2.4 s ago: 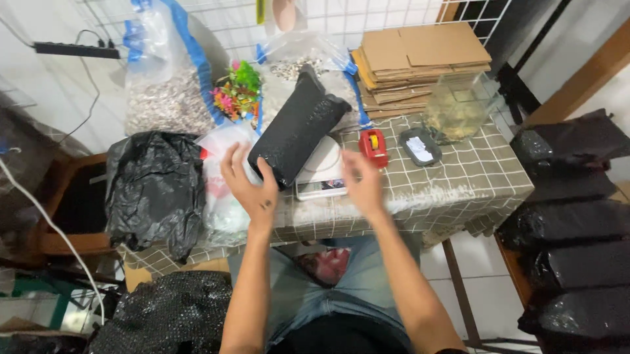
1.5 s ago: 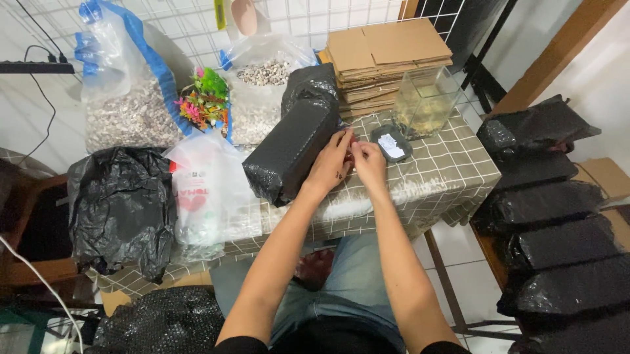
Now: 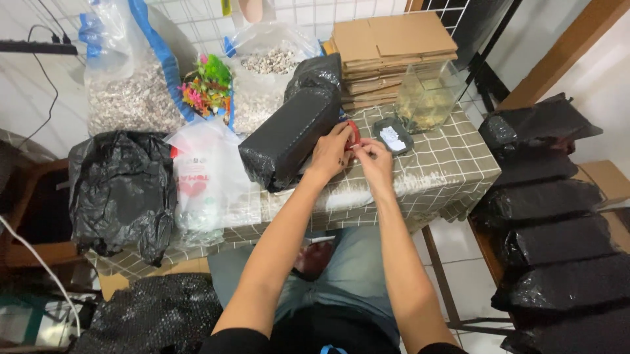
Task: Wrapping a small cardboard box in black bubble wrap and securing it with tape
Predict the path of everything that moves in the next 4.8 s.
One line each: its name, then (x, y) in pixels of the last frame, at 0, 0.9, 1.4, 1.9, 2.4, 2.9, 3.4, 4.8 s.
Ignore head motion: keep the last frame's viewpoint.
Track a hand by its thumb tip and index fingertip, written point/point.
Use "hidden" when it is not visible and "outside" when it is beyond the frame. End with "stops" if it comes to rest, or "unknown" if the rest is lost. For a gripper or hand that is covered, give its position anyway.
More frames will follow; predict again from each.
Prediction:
box wrapped in black bubble wrap: (293, 126) (293, 126) (276, 124) (281, 120) (260, 123) (289, 134) (293, 139) (285, 174)
left hand: (350, 152)/(349, 141) (351, 147)/(355, 132) (315, 139)/(311, 79) (294, 158)/(275, 98) (286, 162)/(214, 148) (275, 182)/(239, 146) (275, 175)/(281, 169) (249, 147)/(261, 138)
right hand: (354, 149)/(355, 154) (366, 142)/(371, 143) (366, 145)/(375, 137) (365, 147)/(379, 135) (287, 189)/(335, 127) (296, 167)/(315, 124) (313, 169)/(352, 117) (309, 187)/(326, 115)

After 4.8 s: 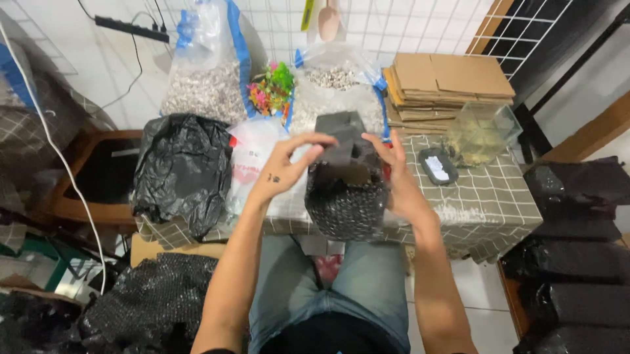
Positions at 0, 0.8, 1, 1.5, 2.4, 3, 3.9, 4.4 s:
box wrapped in black bubble wrap: (345, 177) (332, 163) (320, 155) (325, 146) (324, 143) (325, 132) (325, 123) (325, 123)
left hand: (322, 146)/(334, 140) (322, 167)/(323, 154) (311, 163)/(318, 156) (300, 153)/(319, 149) (327, 155)/(336, 146) (331, 147)/(323, 145) (332, 158)/(324, 133) (313, 136)/(309, 121)
right hand: (359, 195)/(392, 130) (384, 168)/(393, 126) (330, 185)/(384, 126) (394, 152)/(409, 124) (326, 155)/(357, 90) (329, 141)/(354, 81) (344, 95)/(356, 64) (330, 97)/(344, 59)

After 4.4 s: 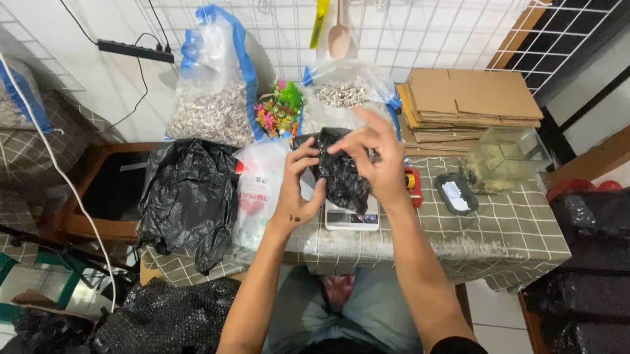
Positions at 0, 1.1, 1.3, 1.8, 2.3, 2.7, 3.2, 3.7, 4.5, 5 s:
box wrapped in black bubble wrap: (337, 167) (334, 167) (329, 175) (328, 176) (324, 155) (324, 147) (318, 153) (311, 152) (308, 153) (305, 150)
left hand: (323, 176)/(319, 162) (321, 184)/(329, 178) (319, 188)/(329, 186) (316, 191)/(328, 188) (316, 179)/(314, 171) (318, 176)/(307, 173) (309, 157)/(292, 128) (299, 159)/(314, 138) (298, 123)/(292, 133) (320, 150)/(302, 150)
right hand: (342, 141)/(357, 102) (330, 163)/(349, 106) (340, 152)/(315, 125) (324, 151)/(302, 109) (344, 183)/(367, 133) (331, 161)/(369, 123) (334, 163)/(361, 126) (318, 164)/(353, 121) (305, 162)/(313, 148) (306, 150)/(346, 115)

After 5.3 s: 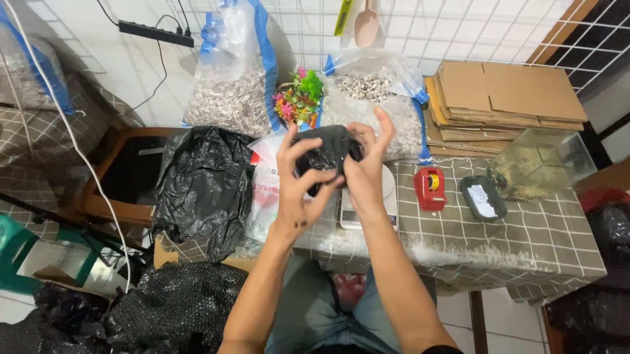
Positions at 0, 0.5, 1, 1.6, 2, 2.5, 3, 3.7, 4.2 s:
box wrapped in black bubble wrap: (325, 155) (327, 148) (338, 151) (333, 152) (328, 149) (325, 147) (328, 149) (337, 151) (342, 163)
strip of clear tape: hidden hidden hidden hidden (349, 170) (336, 167) (337, 163) hidden hidden
left hand: (342, 176)/(333, 174) (339, 172)/(329, 159) (327, 161)/(338, 137) (342, 175)/(344, 163) (333, 170)/(332, 162) (334, 174)/(333, 164) (340, 177)/(339, 163) (348, 175)/(344, 157) (346, 184)/(344, 171)
right hand: (333, 145)/(380, 111) (343, 154)/(385, 111) (341, 158)/(384, 122) (341, 159)/(384, 123) (355, 167)/(350, 166) (342, 160)/(336, 168) (342, 164)/(342, 170) (342, 159)/(358, 169) (369, 186)/(391, 155)

